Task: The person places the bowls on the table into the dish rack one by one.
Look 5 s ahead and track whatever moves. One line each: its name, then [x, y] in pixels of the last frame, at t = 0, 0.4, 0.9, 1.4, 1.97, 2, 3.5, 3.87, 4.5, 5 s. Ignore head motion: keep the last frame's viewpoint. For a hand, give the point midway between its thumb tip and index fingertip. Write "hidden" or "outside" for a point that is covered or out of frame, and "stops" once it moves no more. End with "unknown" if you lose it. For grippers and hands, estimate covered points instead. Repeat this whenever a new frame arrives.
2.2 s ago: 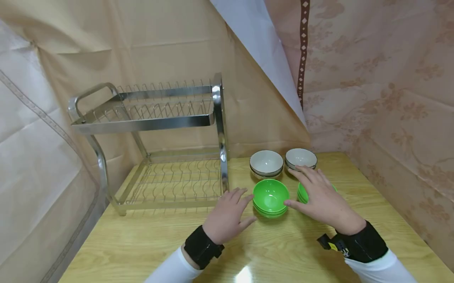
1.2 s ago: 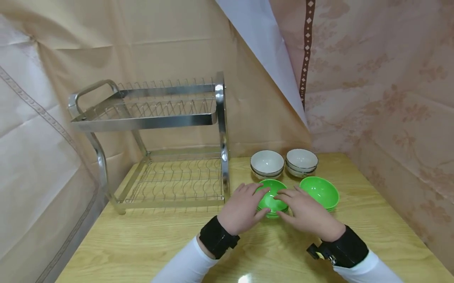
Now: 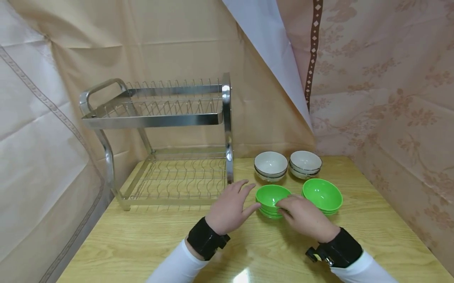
small green plastic bowl: [273, 197] [272, 191] [257, 203] [253, 207] [215, 199] [212, 196] [214, 155] stops
left hand: [258, 194] [242, 186] [246, 188] [239, 195] [201, 197] [197, 195] [214, 153] [214, 154] [216, 154] [234, 202]
right hand: [278, 211] [278, 208] [268, 224] [264, 231] [240, 232] [238, 233] [199, 237] [200, 236] [204, 237] [246, 232]

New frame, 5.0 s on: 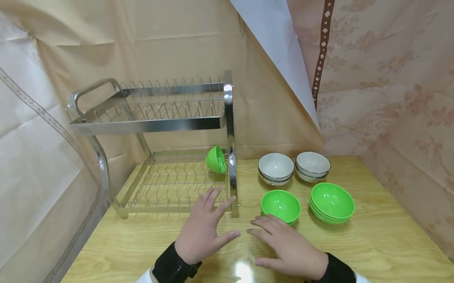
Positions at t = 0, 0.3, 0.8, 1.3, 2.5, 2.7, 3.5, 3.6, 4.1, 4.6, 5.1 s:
small green plastic bowl: [281, 206] [281, 206] [278, 204] [279, 205] [257, 217] [249, 229] [241, 225] [237, 221] [192, 188] [187, 164] [196, 160]
left hand: [238, 213] [243, 220] [243, 222] [241, 221] [230, 205] [236, 211] [228, 209] [223, 206] [184, 184] [184, 160] [195, 156]
right hand: [251, 245] [264, 233] [279, 218] [281, 225] [266, 240] [259, 253] [251, 254] [249, 251] [222, 256] [192, 257] [195, 254]

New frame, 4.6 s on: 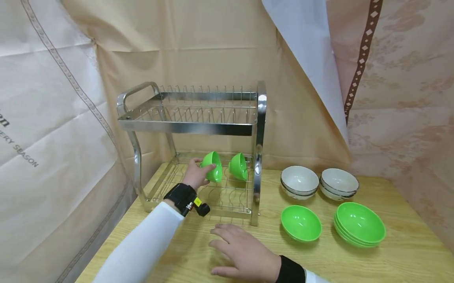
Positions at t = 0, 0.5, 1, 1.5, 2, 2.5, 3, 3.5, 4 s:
small green plastic bowl: [212, 167] [219, 164] stops
small green plastic bowl: [301, 223] [301, 223] [301, 223] [301, 223] [301, 223] [301, 223] [301, 223] [310, 227] [308, 229]
left hand: [209, 163] [219, 160] [219, 163] [217, 163] [227, 176] [259, 234] [257, 234] [256, 231] [247, 221]
right hand: [212, 258] [215, 255] [215, 256] [216, 258] [241, 260] [294, 244] [298, 236] [298, 242] [298, 244]

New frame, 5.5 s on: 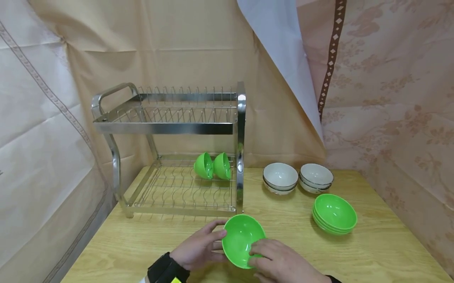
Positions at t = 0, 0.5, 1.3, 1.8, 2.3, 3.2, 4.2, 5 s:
small green plastic bowl: [243, 241] [194, 193] [182, 168] [185, 163] stops
left hand: [228, 227] [185, 192] [183, 166] [188, 161] [186, 161] [193, 169] [246, 218] [245, 216]
right hand: [252, 270] [226, 255] [193, 246] [194, 245] [194, 245] [203, 246] [267, 232] [276, 185]

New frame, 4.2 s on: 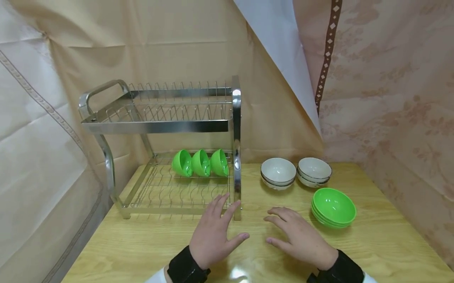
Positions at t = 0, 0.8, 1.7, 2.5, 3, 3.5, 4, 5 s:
white ceramic bowl with dark rim: [278, 171] [278, 171] [275, 172] [287, 191] [262, 240] [258, 246] [221, 237] [154, 171]
left hand: [245, 217] [243, 215] [239, 210] [238, 209] [245, 221] [240, 228] [205, 224] [156, 166]
right hand: [266, 229] [274, 181] [276, 185] [290, 213] [273, 266] [268, 280] [245, 261] [204, 240]

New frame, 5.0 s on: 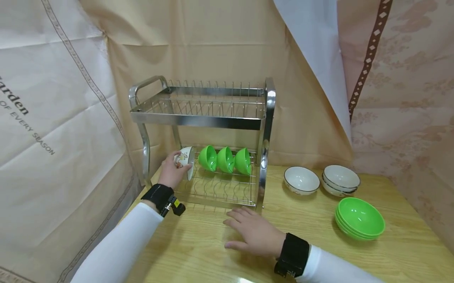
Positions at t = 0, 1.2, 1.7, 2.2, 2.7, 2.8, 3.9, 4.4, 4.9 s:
white ceramic bowl with dark rim: [186, 162] [193, 151] [192, 152] stops
left hand: [186, 158] [192, 147] [188, 147] [188, 148] [191, 146] [198, 150] [253, 238] [255, 244] [251, 243]
right hand: [226, 232] [229, 238] [233, 240] [234, 242] [240, 244] [247, 244] [291, 230] [298, 194] [301, 194]

